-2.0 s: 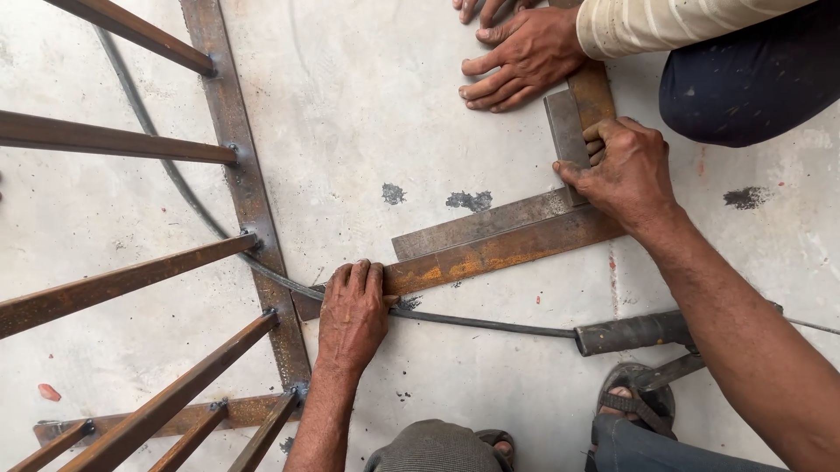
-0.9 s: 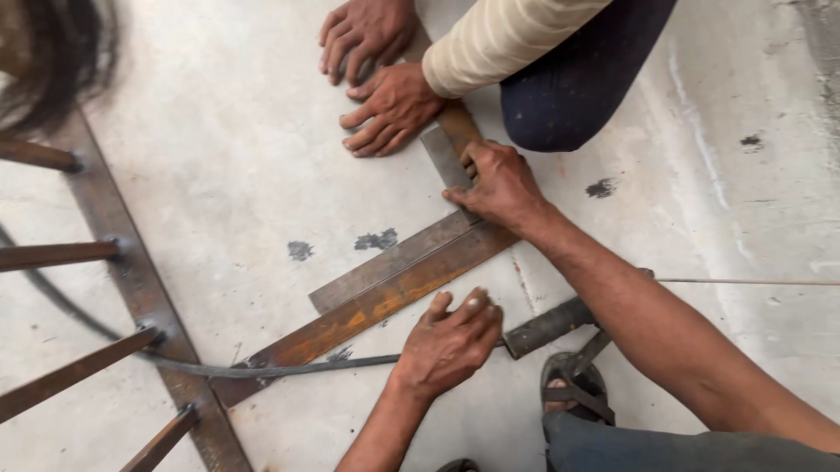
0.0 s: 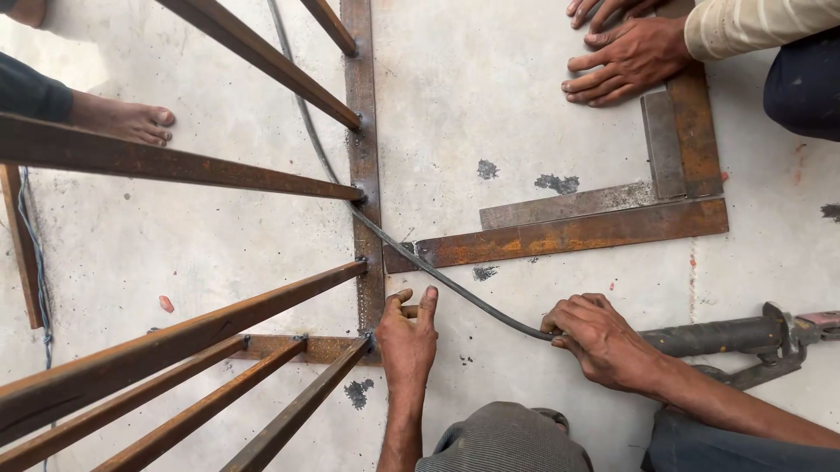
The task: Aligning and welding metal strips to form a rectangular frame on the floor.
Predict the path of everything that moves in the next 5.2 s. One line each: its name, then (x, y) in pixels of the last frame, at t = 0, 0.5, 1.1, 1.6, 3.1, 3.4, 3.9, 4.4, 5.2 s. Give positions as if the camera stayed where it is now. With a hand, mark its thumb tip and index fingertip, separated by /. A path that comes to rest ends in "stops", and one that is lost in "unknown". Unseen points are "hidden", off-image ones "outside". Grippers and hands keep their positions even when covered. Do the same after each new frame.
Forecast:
steel try square: (591, 202) (591, 202) (591, 202) (591, 202) (618, 210) (590, 215) (577, 223) (588, 226) (561, 204)
welding electrode holder with rod: (742, 336) (709, 320) (674, 306) (702, 339) stops
black welding cable: (413, 258) (390, 313) (404, 317) (527, 93) stops
left hand: (432, 291)/(413, 293) (408, 299)/(414, 302) (417, 308)/(379, 298) (577, 276)/(563, 250) (643, 247)/(671, 230) (690, 232)/(675, 192) (680, 217)/(668, 203) (668, 213)/(664, 201) (658, 211)/(647, 187)
right hand: (553, 340)/(548, 329) (552, 337)/(517, 327) (506, 344)/(482, 327) (590, 322)/(578, 292) (739, 240)/(781, 222) (727, 244)/(765, 227) (710, 248)/(749, 231) (698, 250)/(738, 233) (706, 251)/(747, 239)

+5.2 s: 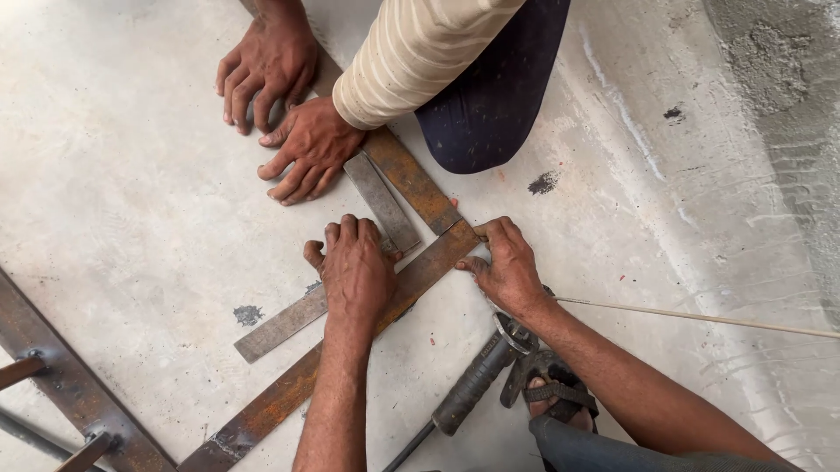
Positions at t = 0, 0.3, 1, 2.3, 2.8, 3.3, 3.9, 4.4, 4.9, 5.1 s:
steel try square: (319, 299) (335, 292) stops
left hand: (399, 260)/(377, 242) (450, 293)/(423, 261) (437, 287)/(413, 261) (422, 298)/(400, 274) (418, 296)/(395, 270) (423, 292)/(398, 264) (431, 287)/(406, 260) stops
right hand: (457, 265)/(477, 237) (462, 264)/(478, 234) (460, 265)/(475, 234) (445, 276)/(466, 253) (438, 274)/(457, 249) (446, 271)/(464, 241) (455, 268)/(472, 236) (455, 267)/(472, 236) (461, 268)/(478, 236) (473, 305)/(488, 270)

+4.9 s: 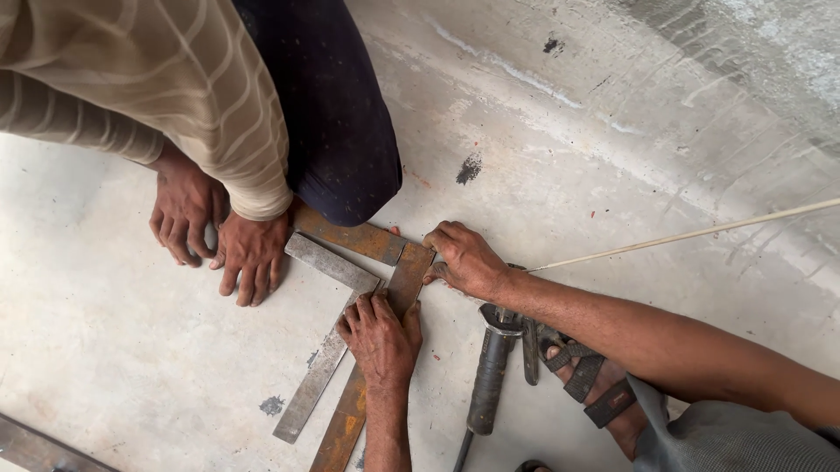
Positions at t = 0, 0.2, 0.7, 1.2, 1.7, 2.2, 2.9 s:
welding electrode holder with rod: (497, 341) (497, 341) (494, 338) (489, 331) (487, 330) (462, 332) (598, 355)
black welding cable: (463, 452) (463, 452) (463, 452) (463, 452) hidden hidden outside
right hand: (427, 280)/(428, 246) (443, 314)/(441, 277) (533, 365)/(546, 342) (528, 340)/(536, 331) (512, 345)/(524, 319) (482, 356)/(497, 333) (634, 375)/(599, 336)

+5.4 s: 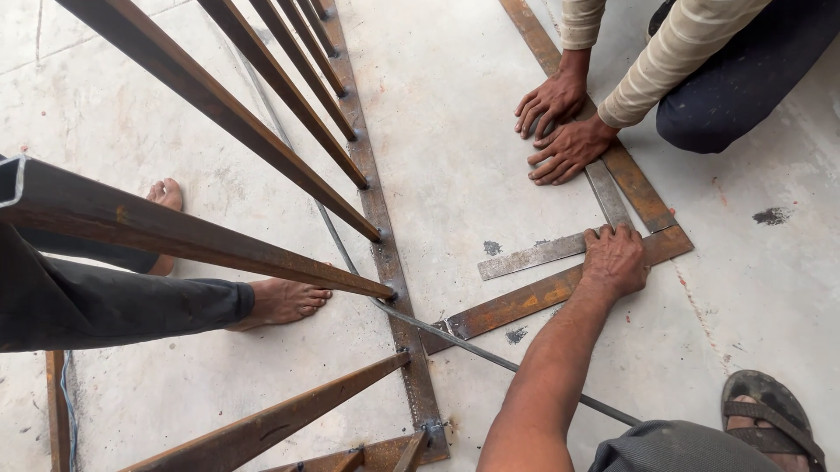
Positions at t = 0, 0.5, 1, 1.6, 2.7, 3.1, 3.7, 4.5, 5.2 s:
black welding cable: hidden hidden (448, 362) (578, 434) hidden hidden hidden hidden hidden

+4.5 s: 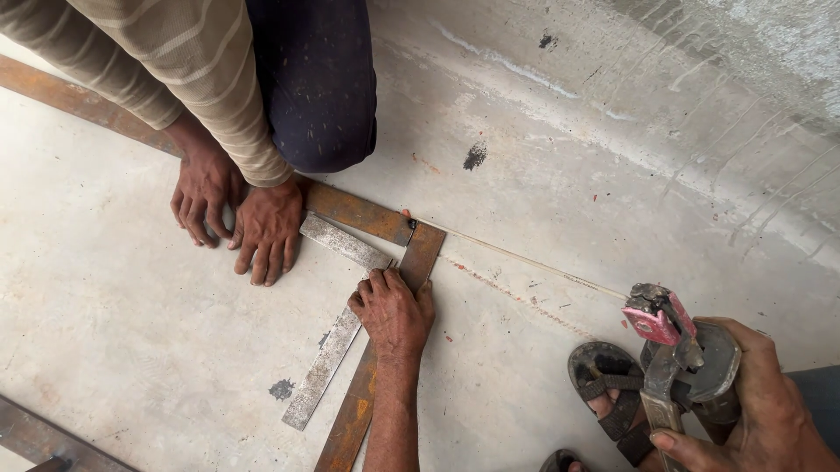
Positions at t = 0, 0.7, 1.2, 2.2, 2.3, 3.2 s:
welding electrode holder with rod: (684, 370) (673, 369) (700, 351) (685, 366) stops
right hand: (661, 424)/(703, 327) (655, 424)/(689, 328) (713, 330)/(682, 340) (667, 414)/(705, 325) stops

